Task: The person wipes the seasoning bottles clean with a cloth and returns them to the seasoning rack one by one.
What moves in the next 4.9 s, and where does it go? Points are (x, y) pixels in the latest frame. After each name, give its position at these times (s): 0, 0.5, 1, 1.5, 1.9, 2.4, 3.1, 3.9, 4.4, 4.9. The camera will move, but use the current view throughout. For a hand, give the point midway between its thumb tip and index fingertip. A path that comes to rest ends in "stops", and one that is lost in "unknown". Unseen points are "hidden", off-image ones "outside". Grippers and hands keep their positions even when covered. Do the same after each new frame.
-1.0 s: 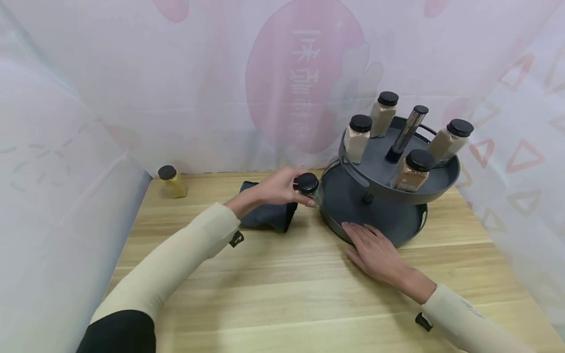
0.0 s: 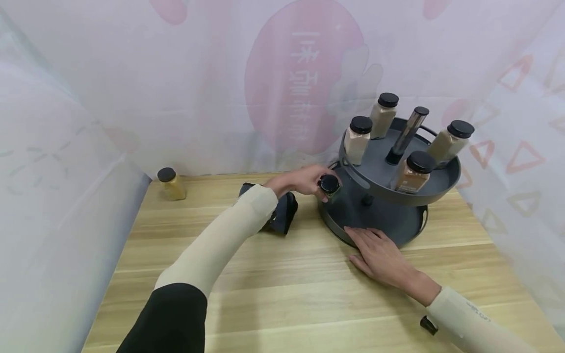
left hand: (327, 195) (325, 197) (325, 199) (325, 197) (336, 194) (333, 197) (335, 198) (289, 159) (225, 146) (160, 160)

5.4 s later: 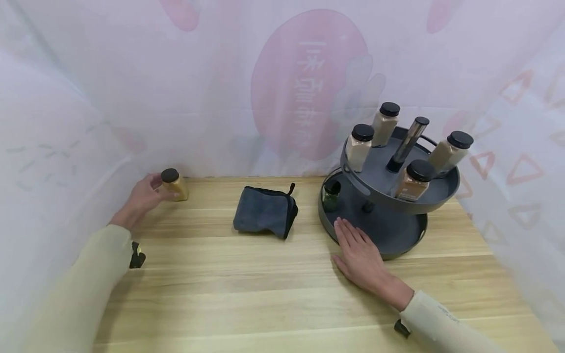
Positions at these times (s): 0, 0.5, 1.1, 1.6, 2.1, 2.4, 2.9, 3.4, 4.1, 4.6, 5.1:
yellow seasoning bottle with black cap: (175, 184) (175, 184) (175, 184) (175, 183) (184, 183) (199, 191) (232, 221) (252, 257) (259, 279) stops
left hand: (165, 185) (172, 185) (173, 186) (174, 182) (184, 186) (199, 195) (232, 226) (252, 263) (258, 284) stops

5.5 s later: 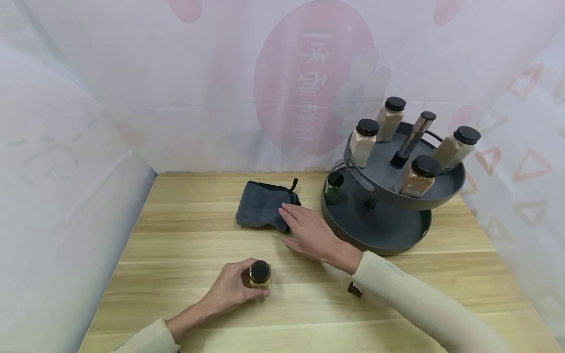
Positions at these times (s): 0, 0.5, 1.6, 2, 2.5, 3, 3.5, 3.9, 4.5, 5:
yellow seasoning bottle with black cap: (259, 277) (259, 276) (255, 240) (260, 231) (270, 232) (274, 230) stops
dark gray cloth: (266, 205) (264, 203) (276, 211) (284, 209) (287, 215) (291, 213) (295, 213) (294, 227) (295, 221) (295, 219)
left hand: (262, 280) (262, 280) (250, 251) (249, 243) (252, 242) (256, 240) (258, 238) stops
right hand: (274, 223) (260, 219) (278, 206) (284, 201) (281, 216) (286, 215) (289, 217) (288, 223) (289, 217) (288, 218)

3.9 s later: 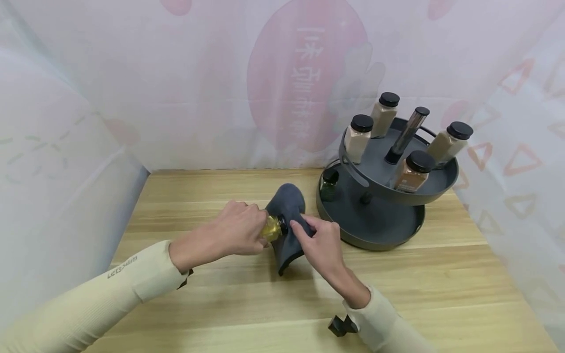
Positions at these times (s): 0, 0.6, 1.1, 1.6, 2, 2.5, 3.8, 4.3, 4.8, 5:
yellow seasoning bottle with black cap: (273, 228) (271, 224) (271, 226) (273, 229) (274, 226) (263, 226) (257, 257) (258, 258) (258, 257) (258, 252)
dark gray cloth: (290, 225) (291, 218) (291, 217) (292, 217) (292, 218) (299, 224) (301, 226) (300, 229) stops
left hand: (253, 237) (256, 234) (255, 236) (255, 238) (259, 238) (258, 238) (259, 262) stops
right hand: (284, 220) (285, 215) (283, 216) (285, 218) (287, 219) (300, 216) (303, 219) (301, 222) (301, 223) (298, 225)

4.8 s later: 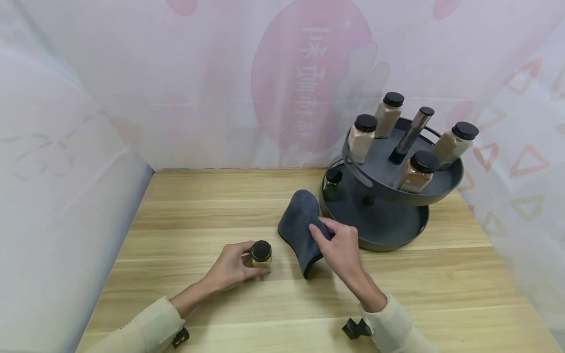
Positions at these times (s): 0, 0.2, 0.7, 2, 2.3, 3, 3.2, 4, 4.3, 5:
yellow seasoning bottle with black cap: (260, 256) (261, 250) (274, 235) (279, 232) (282, 228) (280, 230) (280, 229) (278, 228) (277, 226) (268, 234)
dark gray cloth: (302, 229) (300, 231) (293, 240) (296, 230) (300, 240) (300, 235) (297, 224) (299, 236) (298, 229) (300, 244)
left hand: (261, 261) (261, 257) (272, 243) (277, 238) (280, 236) (278, 237) (278, 237) (275, 237) (277, 235) (269, 240)
right hand: (304, 223) (301, 224) (286, 233) (292, 227) (292, 233) (291, 230) (292, 228) (289, 230) (289, 230) (299, 236)

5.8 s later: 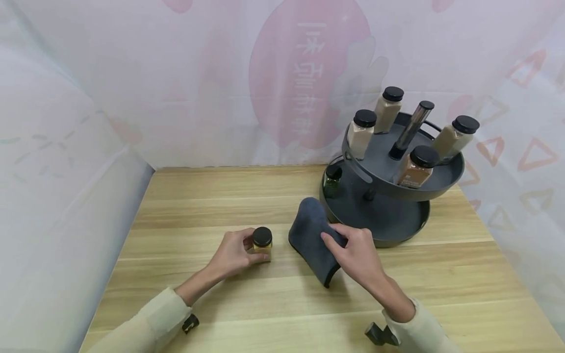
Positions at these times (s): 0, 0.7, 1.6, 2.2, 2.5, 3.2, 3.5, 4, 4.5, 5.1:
yellow seasoning bottle with black cap: (262, 243) (263, 247) (269, 243) (278, 242) (284, 241) (283, 239) (284, 235) stops
dark gray cloth: (313, 239) (314, 241) (308, 244) (304, 242) (303, 238) (302, 230) (302, 245) stops
left hand: (260, 251) (260, 248) (271, 245) (278, 248) (283, 247) (283, 245) (283, 242) stops
right hand: (314, 231) (314, 233) (308, 237) (301, 237) (295, 235) (297, 231) (294, 238) stops

